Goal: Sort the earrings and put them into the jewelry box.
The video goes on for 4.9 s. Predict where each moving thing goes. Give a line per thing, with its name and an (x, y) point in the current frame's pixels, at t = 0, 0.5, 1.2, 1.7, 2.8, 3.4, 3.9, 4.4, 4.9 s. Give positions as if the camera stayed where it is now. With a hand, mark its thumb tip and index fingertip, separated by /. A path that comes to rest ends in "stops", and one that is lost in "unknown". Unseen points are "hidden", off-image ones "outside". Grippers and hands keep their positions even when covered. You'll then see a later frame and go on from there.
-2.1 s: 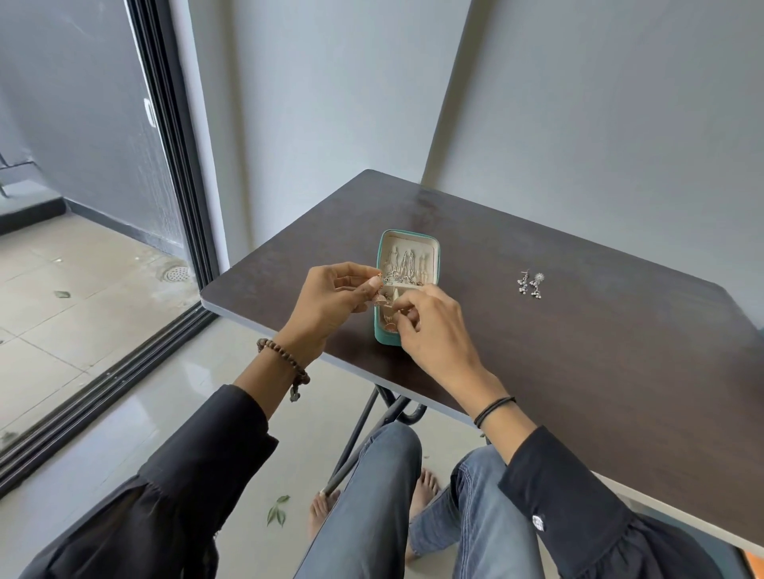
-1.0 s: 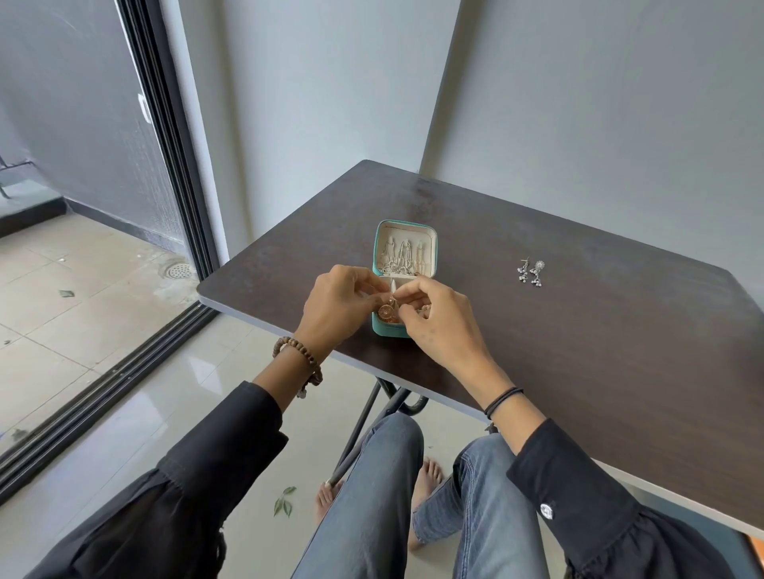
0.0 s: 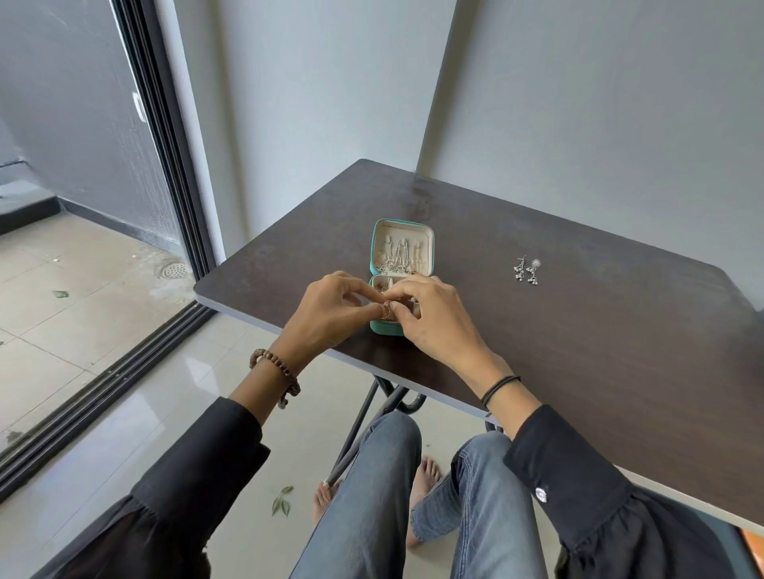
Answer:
left hand: (387, 302)/(384, 303) (388, 300)/(381, 301) (374, 289)/(380, 286) (363, 295)/(369, 295) (368, 291)/(380, 295) (377, 298)/(377, 302) (361, 289)/(371, 291) (449, 263)/(457, 267) (514, 257)/(516, 266)
right hand: (394, 303)/(383, 295) (394, 305)/(384, 294) (399, 281)/(397, 281) (389, 300)/(383, 296) (389, 283)/(385, 283) (387, 293)/(382, 295) (395, 295)/(394, 294) (480, 290)/(478, 289) (555, 277)/(557, 279)

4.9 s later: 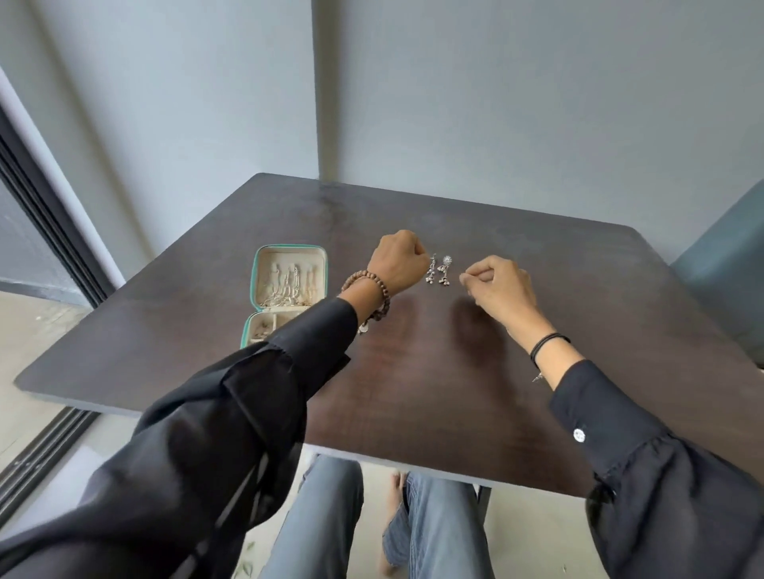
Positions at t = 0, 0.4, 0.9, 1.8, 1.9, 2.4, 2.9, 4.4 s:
silver dangling earring: (431, 270) (431, 270) (433, 274) (420, 295) (415, 287) (373, 277) (308, 297) (265, 348)
silver dangling earring: (444, 271) (444, 271) (444, 273) (439, 293) (435, 291) (399, 283) (333, 302) (280, 353)
left hand: (413, 263)/(418, 272) (415, 253)/(415, 256) (436, 261)/(436, 259) (428, 262)/(431, 263) (419, 258)/(423, 261) (347, 224)/(381, 247) (315, 272)/(320, 259) (266, 323)/(271, 310)
right hand: (462, 276)/(466, 277) (460, 252)/(459, 261) (444, 262)/(444, 260) (451, 270)/(441, 270) (446, 261)/(434, 263) (440, 221)/(399, 253) (339, 281)/(338, 269) (286, 347)/(287, 335)

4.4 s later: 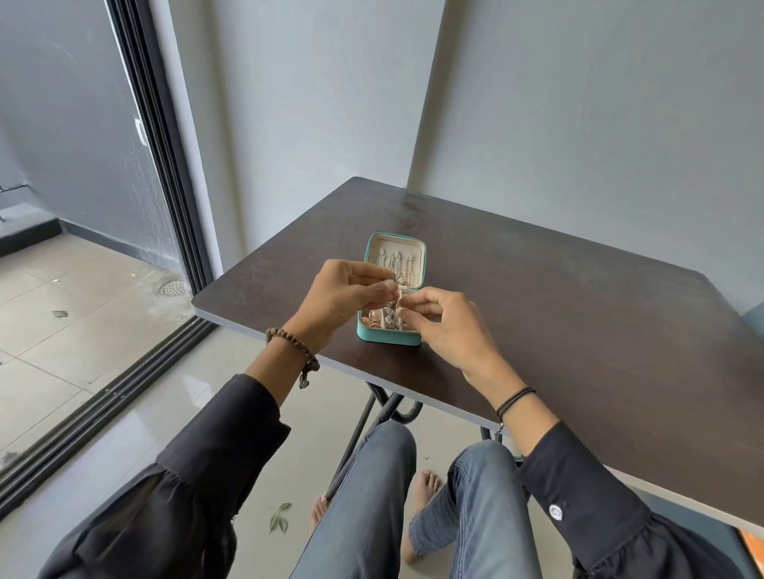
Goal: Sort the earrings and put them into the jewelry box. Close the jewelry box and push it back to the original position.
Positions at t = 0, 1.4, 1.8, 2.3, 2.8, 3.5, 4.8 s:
teal jewelry box: (393, 288) (393, 288) (393, 288) (393, 288) (399, 288) (525, 313) (533, 341)
silver dangling earring: (389, 306) (392, 321) (392, 321) (392, 321) (392, 321) (392, 321) hidden
left hand: (392, 287)/(393, 279) (380, 293)/(368, 282) (362, 293)/(361, 288) (384, 309)/(371, 294) (400, 344)/(387, 289) (536, 370)/(512, 309) (524, 370)/(493, 288)
right hand: (401, 310)/(400, 301) (428, 305)/(423, 302) (405, 315)/(399, 319) (425, 306)/(415, 304) (420, 288)/(423, 278) (546, 314)/(545, 305) (591, 303)/(573, 316)

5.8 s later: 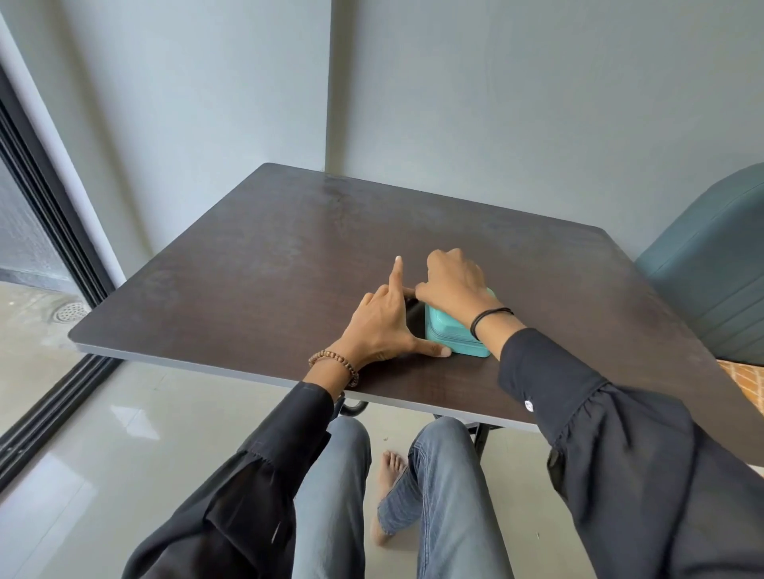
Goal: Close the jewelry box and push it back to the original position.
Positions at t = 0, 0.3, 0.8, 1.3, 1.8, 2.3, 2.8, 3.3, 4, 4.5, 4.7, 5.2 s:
left hand: (454, 350)/(396, 255) (453, 350)/(394, 256) (453, 349)/(395, 256) (453, 346)/(387, 253) (442, 345)/(417, 251) (439, 341)/(442, 279) (444, 344)/(444, 281) (454, 349)/(446, 281) stops
right hand: (425, 286)/(436, 281) (424, 280)/(427, 273) (425, 275)/(425, 270) (413, 277)/(410, 280) (432, 323)/(413, 315) (459, 339)/(444, 341) (484, 348)/(458, 355) (471, 356)/(473, 357) (471, 354)/(472, 350) (482, 358)/(483, 349) (516, 350)/(513, 345) (497, 295)/(481, 289)

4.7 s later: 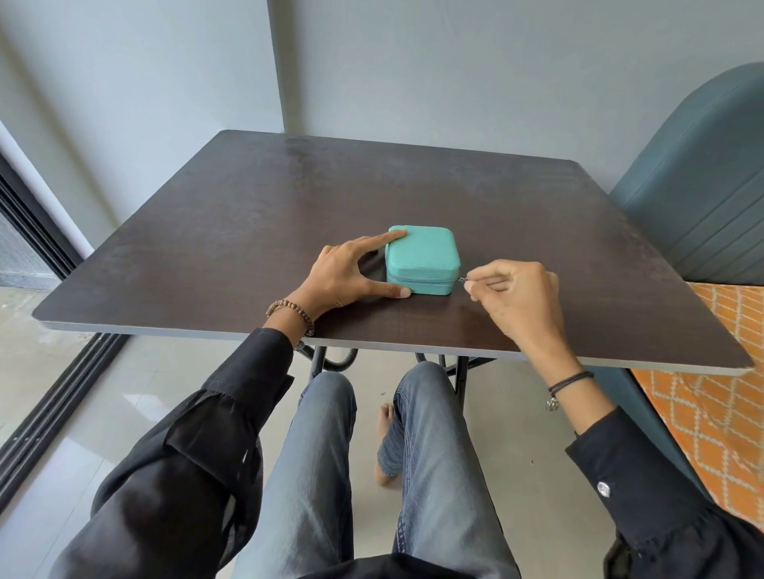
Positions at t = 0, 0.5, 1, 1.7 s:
teal jewelry box: (423, 259) (423, 258) (418, 257) (326, 157)
left hand: (409, 286)/(401, 226) (407, 286)/(400, 227) (402, 287)/(387, 240) (321, 173)/(314, 156)
right hand: (471, 283)/(469, 279) (456, 234)/(440, 230) (457, 234)/(451, 258) (348, 141)/(331, 147)

